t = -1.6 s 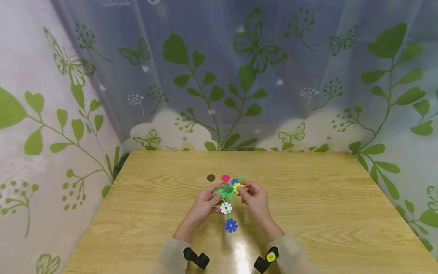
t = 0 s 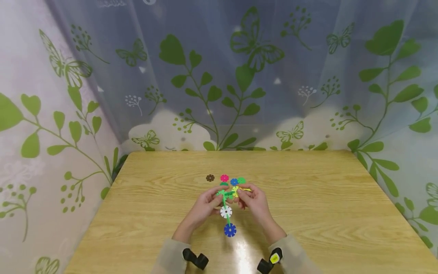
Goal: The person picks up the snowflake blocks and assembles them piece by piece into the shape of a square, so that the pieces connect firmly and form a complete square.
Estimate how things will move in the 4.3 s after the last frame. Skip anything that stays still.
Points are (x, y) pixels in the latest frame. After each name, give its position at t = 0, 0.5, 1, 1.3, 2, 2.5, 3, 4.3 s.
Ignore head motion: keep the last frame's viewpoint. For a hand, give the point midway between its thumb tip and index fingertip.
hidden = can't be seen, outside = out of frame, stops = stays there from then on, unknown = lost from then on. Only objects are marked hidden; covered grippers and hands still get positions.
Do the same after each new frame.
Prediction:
snowflake block assembly: (226, 212) (222, 213) (218, 214) (217, 213) stops
yellow snowflake block: (235, 192) (233, 194) (231, 195) (229, 193) (226, 193) stops
yellow snowflake block: (246, 190) (246, 190) (246, 190) (246, 190) (246, 190) (246, 188) (248, 188) (237, 188)
right hand: (236, 187) (234, 189) (235, 189) (243, 187) (250, 183) (247, 185) (248, 184) (239, 186)

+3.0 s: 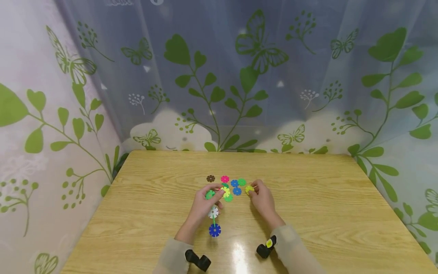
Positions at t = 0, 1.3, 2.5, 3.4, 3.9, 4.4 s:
yellow snowflake block: (249, 190) (239, 189) (237, 192) (234, 191) stops
right hand: (249, 186) (241, 187) (237, 189) (245, 186) (244, 180) (242, 176)

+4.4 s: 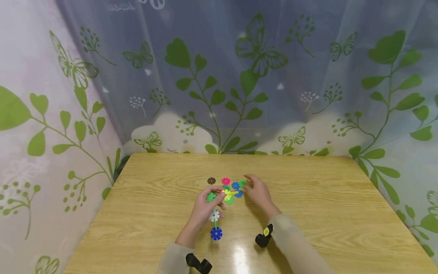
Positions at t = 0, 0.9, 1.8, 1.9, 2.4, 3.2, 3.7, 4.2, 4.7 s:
light green snowflake block: (242, 183) (243, 185) (248, 181) (248, 183) (245, 190) (241, 195) (238, 197) (240, 194) (240, 192)
right hand: (242, 178) (241, 182) (246, 180) (246, 180) (243, 187) (240, 192) (237, 193) (238, 189) (241, 186)

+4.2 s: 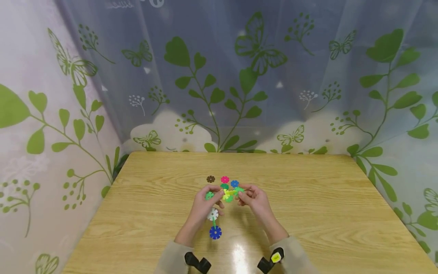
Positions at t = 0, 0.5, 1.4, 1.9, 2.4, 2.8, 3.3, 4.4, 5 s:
snowflake block assembly: (214, 215) (216, 215) (226, 228) (232, 236) (232, 236) (230, 235) (230, 234) (230, 233) (230, 230)
yellow snowflake block: (227, 194) (227, 195) (230, 209) (229, 218) (226, 218) (225, 217) (223, 217) (223, 215) (221, 213)
yellow snowflake block: (233, 193) (234, 192) (232, 202) (229, 205) (226, 207) (224, 206) (223, 205) stops
light green snowflake block: (239, 192) (240, 190) (234, 195) (231, 199) (227, 199) (225, 198) (223, 198) stops
left hand: (223, 187) (223, 188) (231, 193) (233, 196) (230, 197) (228, 196) (227, 195) (227, 195) (225, 192)

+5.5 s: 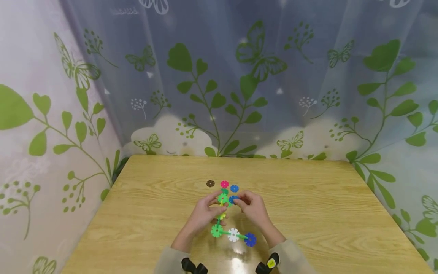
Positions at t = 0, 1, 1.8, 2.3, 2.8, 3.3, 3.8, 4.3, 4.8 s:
blue snowflake block: (233, 200) (230, 203) (227, 198) stops
light green snowflake block: (229, 203) (229, 203) (229, 203) (229, 203) (229, 202) (232, 202) (235, 196) stops

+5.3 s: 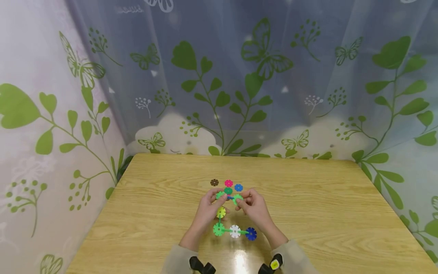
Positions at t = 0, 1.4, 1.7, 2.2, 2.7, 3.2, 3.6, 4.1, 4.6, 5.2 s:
snowflake block assembly: (232, 231) (230, 234) (229, 234) (228, 236) (232, 235) (227, 241) (227, 238) (224, 236) stops
yellow snowflake block: (221, 212) (222, 215) (221, 218) (219, 217) (221, 217) (218, 221) (218, 218) (214, 217) stops
light green snowflake block: (220, 196) (219, 199) (220, 200) (216, 200) (218, 199) (218, 201) (217, 200) (214, 199) (214, 200) (210, 199)
light green snowflake block: (237, 199) (234, 202) (235, 201) (233, 201) (232, 202) (231, 205) (230, 203) (229, 201) (229, 201) (225, 200)
right hand: (237, 195) (235, 197) (235, 196) (235, 194) (233, 198) (233, 201) (232, 198) (238, 188) (240, 182) (238, 185)

